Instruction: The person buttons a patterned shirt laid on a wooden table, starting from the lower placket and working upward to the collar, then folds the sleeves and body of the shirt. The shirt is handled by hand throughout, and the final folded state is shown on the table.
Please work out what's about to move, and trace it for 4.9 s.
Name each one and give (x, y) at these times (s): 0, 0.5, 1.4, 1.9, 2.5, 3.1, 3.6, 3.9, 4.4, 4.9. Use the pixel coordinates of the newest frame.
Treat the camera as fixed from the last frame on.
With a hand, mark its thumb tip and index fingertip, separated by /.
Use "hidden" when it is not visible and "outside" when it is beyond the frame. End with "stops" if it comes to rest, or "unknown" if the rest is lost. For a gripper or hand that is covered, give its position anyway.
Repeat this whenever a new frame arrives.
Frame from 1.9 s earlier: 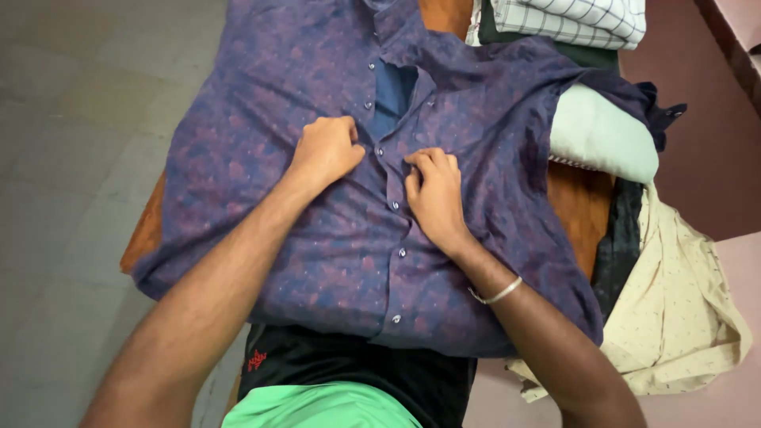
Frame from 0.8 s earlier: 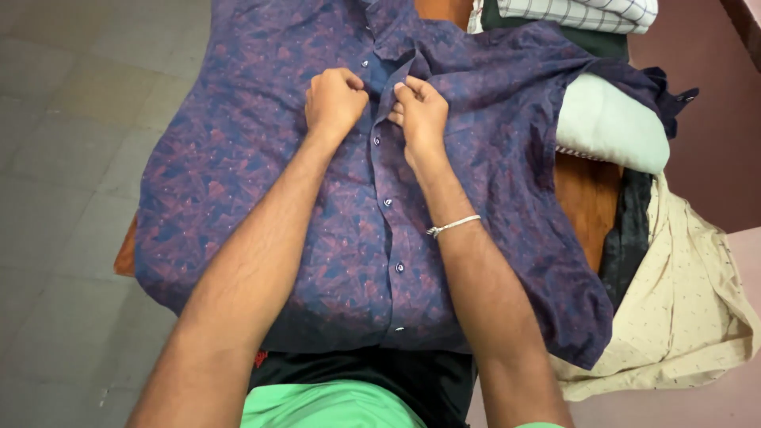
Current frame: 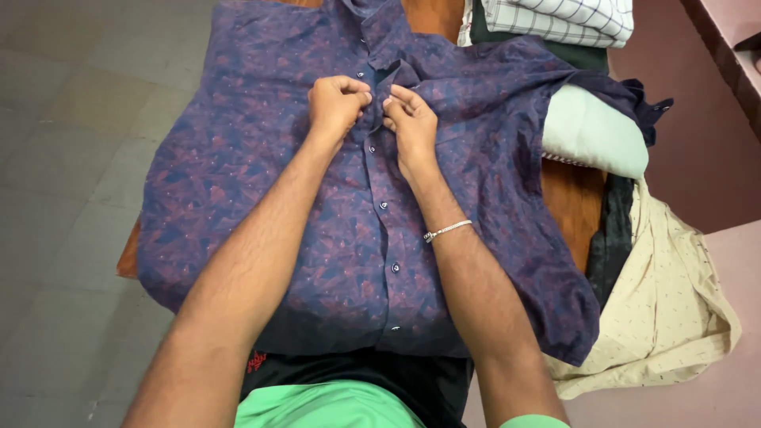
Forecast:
left hand: (366, 96)/(366, 89) (367, 101)/(370, 94) (367, 98)/(362, 96) (372, 103)/(370, 100) (369, 105)/(364, 105) (375, 102)/(366, 111) (372, 96)/(370, 106) (371, 96)/(371, 105) (372, 99)/(362, 101) (357, 91)/(354, 94)

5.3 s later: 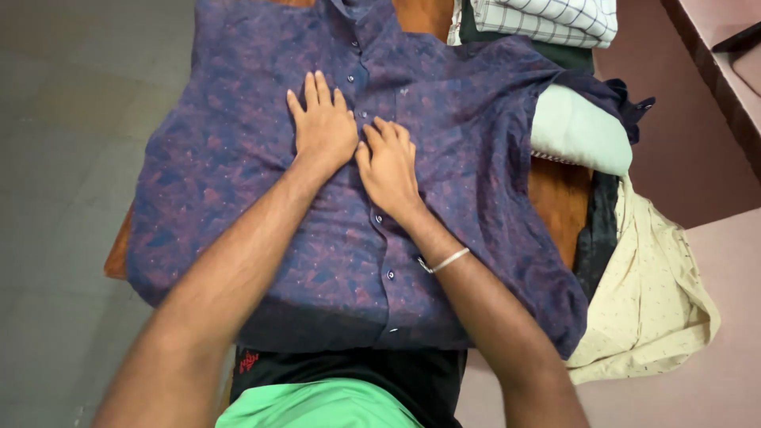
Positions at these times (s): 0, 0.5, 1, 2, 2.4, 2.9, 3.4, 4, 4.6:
purple patterned button-up shirt: (373, 194) (378, 221) (379, 218) (376, 212) stops
left hand: (349, 113)/(332, 87) (351, 161)/(339, 147) (356, 120)/(346, 117) (359, 95)/(357, 101) (360, 99)/(360, 104) (360, 98)/(356, 104) (365, 99)/(356, 103) (355, 106)/(355, 103) (358, 100)/(357, 107)
right hand: (363, 149)/(368, 128) (376, 214)/(383, 183) (376, 119)/(398, 106) (376, 105)/(388, 81) (373, 106)/(385, 79) (380, 102)/(387, 82) (382, 100)/(388, 80) (387, 100)/(387, 85) (373, 101)/(384, 87)

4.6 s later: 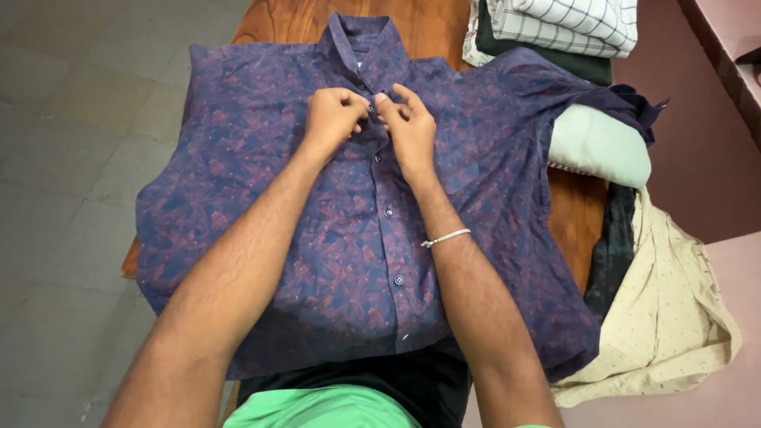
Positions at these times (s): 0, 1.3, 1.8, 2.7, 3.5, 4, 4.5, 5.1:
purple patterned button-up shirt: (385, 213) (386, 212) (386, 213) (385, 214) (385, 213) (385, 212) (384, 213) (386, 234)
left hand: (366, 101)/(365, 108) (370, 105)/(366, 108) (380, 106)/(371, 113) (370, 106)/(368, 110) (368, 104)/(367, 108) (373, 106)/(366, 111) (364, 112)/(357, 115) (365, 126)/(348, 122)
right hand: (382, 102)/(393, 89) (381, 115)/(395, 83) (378, 111)/(391, 83) (382, 110)/(390, 89) (381, 108)/(390, 85) (380, 108)/(387, 85) (382, 115)/(384, 103) (379, 180)/(377, 170)

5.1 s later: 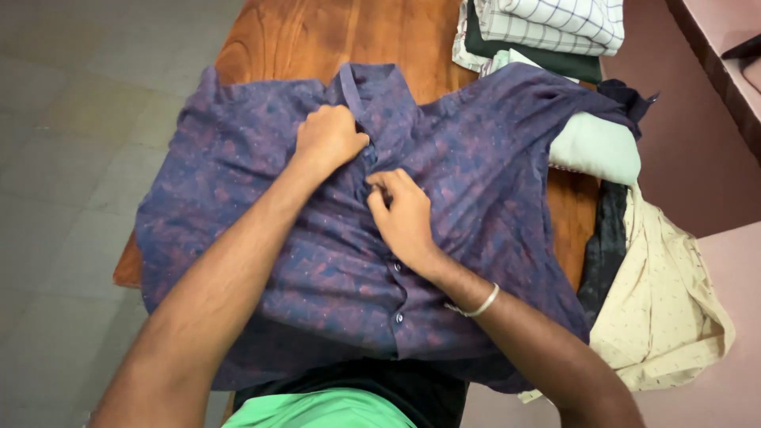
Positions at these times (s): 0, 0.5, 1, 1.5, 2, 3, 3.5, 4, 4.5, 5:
left hand: (360, 136)/(344, 133) (377, 96)/(378, 108) (387, 73)/(385, 69) (369, 48)/(373, 42) (378, 99)/(378, 111) (399, 151)/(379, 151) (387, 148)/(390, 140) (396, 138)/(372, 155) (392, 160)/(392, 151) (388, 147)/(380, 142)
right hand: (375, 187)/(373, 178) (418, 144)/(414, 143) (421, 112)/(448, 108) (394, 139)/(381, 115) (429, 95)/(431, 85) (395, 104)/(402, 82) (379, 112)/(385, 113) (390, 114)/(404, 120) (393, 121)/(400, 123) (389, 115)/(396, 118)

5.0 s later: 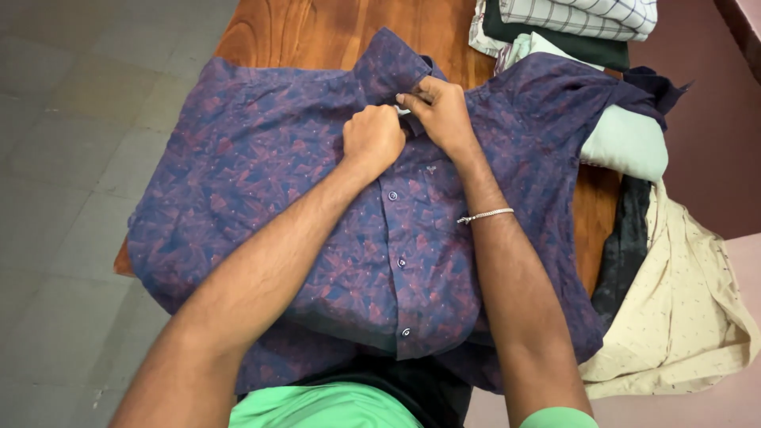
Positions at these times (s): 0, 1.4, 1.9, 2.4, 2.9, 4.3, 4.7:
left hand: (399, 131)/(390, 126) (410, 106)/(406, 99) (411, 107)/(402, 105) (397, 98)/(389, 102) (395, 109)/(392, 103) (401, 114)/(396, 107) (405, 113)/(391, 113)
right hand: (401, 97)/(408, 100) (421, 95)/(423, 98) (418, 94)/(422, 92) (406, 107)/(407, 91) (410, 107)/(407, 99) (413, 104)/(411, 96) (411, 102)/(411, 90)

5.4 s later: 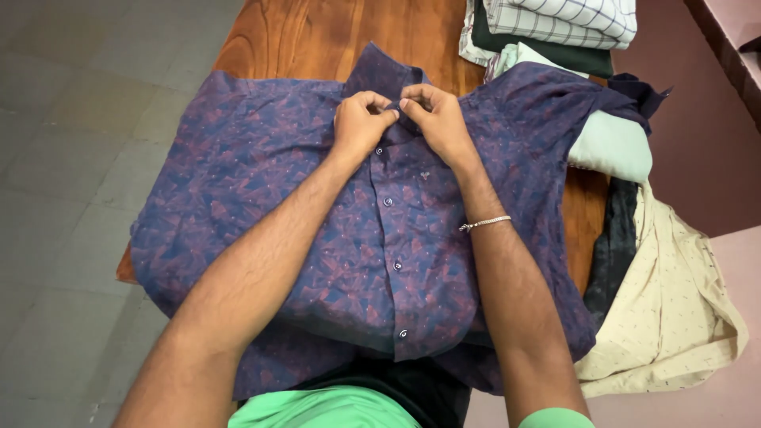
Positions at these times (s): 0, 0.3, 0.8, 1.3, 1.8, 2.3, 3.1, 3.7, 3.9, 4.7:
purple patterned button-up shirt: (384, 221) (383, 221) (384, 221) (384, 219) (385, 219) (385, 220) (385, 216) (381, 205) stops
left hand: (395, 113)/(387, 109) (392, 111)/(386, 107) (392, 110)/(381, 106) (390, 113)/(382, 109) (396, 112)/(387, 118) (392, 109)/(385, 109) (389, 117)/(380, 94) (389, 115)/(376, 82) stops
right hand: (403, 102)/(401, 99) (403, 103)/(401, 101) (403, 108)/(401, 105) (401, 109)/(404, 102) (403, 108)/(403, 98) (405, 108)/(410, 94) (423, 106)/(430, 54) (591, 86)/(608, 80) (616, 93)/(621, 95) (693, 35)/(711, 14)

